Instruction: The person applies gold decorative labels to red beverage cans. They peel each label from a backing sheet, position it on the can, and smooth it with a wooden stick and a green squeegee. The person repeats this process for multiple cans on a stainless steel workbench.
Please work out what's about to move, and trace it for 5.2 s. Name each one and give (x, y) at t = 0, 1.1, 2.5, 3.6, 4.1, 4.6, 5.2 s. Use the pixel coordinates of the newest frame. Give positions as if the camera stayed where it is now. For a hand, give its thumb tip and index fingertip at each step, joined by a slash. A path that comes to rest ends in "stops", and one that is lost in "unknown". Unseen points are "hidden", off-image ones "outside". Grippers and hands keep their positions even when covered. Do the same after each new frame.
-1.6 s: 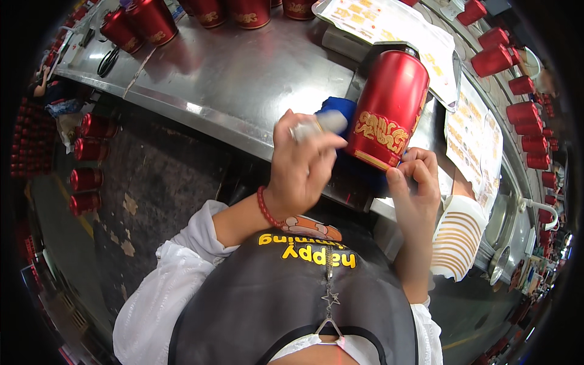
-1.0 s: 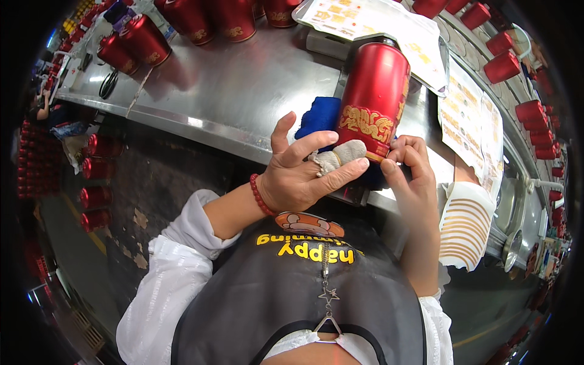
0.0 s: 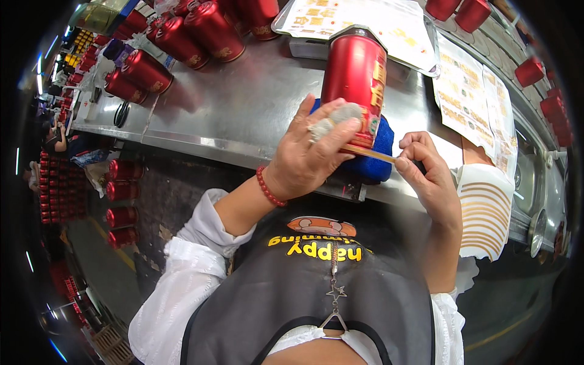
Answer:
left hand: (348, 150)/(360, 128) (328, 166)/(338, 168) (333, 166)/(343, 169) (327, 168)/(338, 168) (339, 152)/(346, 137) (350, 163)/(367, 162) (328, 163)/(341, 163)

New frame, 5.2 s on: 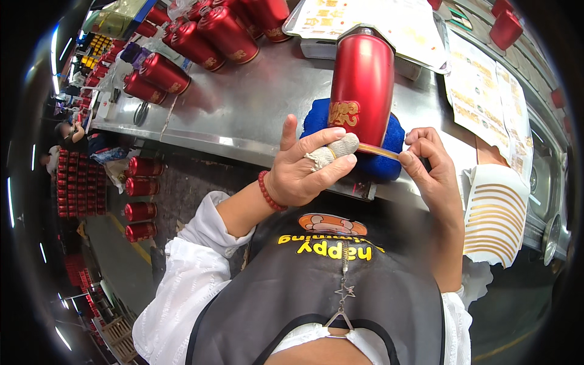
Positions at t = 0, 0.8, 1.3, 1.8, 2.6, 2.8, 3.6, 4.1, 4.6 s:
thin gold label strip: (377, 151) (382, 152) (363, 147) (364, 147) (367, 148) (367, 149) (366, 150) (354, 147) (362, 149)
left hand: (337, 161)/(349, 161) (348, 164)/(359, 164) (352, 148)/(346, 113) (370, 160)/(391, 152) (355, 137)/(328, 83) (359, 140)/(329, 84) (362, 144)/(330, 85) (362, 158)/(331, 91) (358, 149)/(331, 87)
right hand: (399, 155)/(412, 165) (404, 156)/(415, 164) (391, 153)/(401, 159) (391, 152)/(402, 158) (382, 159)/(388, 143) (381, 160)/(387, 142) (379, 160)/(388, 140) (381, 175)/(373, 149) (383, 177)/(377, 152)

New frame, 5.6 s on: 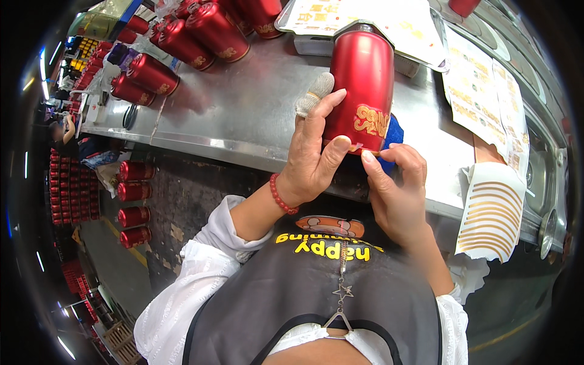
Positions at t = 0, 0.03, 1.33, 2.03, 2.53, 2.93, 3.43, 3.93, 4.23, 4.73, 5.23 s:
green squeegee with black grip: hidden hidden (410, 154) (404, 149) (383, 124) (383, 124) (411, 152) (400, 161) (383, 151) (407, 154) (398, 143)
left hand: (349, 140)/(337, 91) (350, 140)/(337, 91) (353, 158)/(356, 123) (346, 159)/(347, 143) (332, 149)/(334, 133) (331, 150)/(345, 140) (348, 149)/(343, 140) (337, 141)/(335, 133) (324, 142)/(324, 130) (349, 154)/(340, 112) (352, 146)/(334, 103)
right hand: (378, 179)/(363, 151) (378, 180)/(363, 151) (405, 145)/(412, 128) (398, 140)/(400, 121) (377, 128)/(367, 106) (376, 129)/(367, 111) (405, 146)/(405, 127) (392, 154)/(398, 136) (379, 143)/(384, 126) (410, 155)/(407, 133) (398, 170)/(384, 150)

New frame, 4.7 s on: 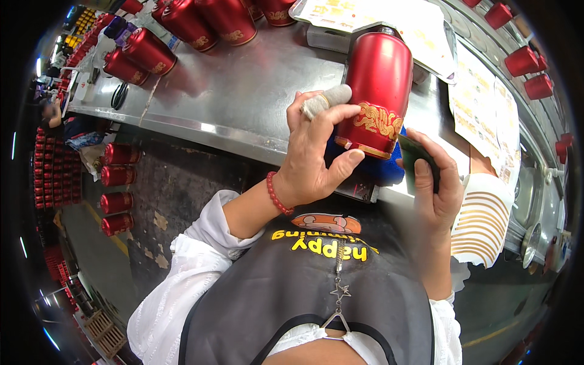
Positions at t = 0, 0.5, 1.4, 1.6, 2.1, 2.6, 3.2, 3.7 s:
green squeegee with black grip: (416, 160) (409, 148) (394, 125) (393, 124) (383, 125) (409, 131) (410, 169) (406, 169)
left hand: (360, 154)/(355, 111) (363, 146)/(349, 101) (361, 158)/(349, 103) (362, 157)/(351, 102) (368, 150)/(353, 97) (357, 144)/(347, 97) stops
right hand: (418, 161)/(418, 139) (402, 173)/(394, 153) (391, 127)/(380, 108) (390, 129)/(373, 111) (377, 133)/(368, 116) (400, 132)/(396, 112) (408, 159)/(414, 145) (405, 159)/(412, 145)

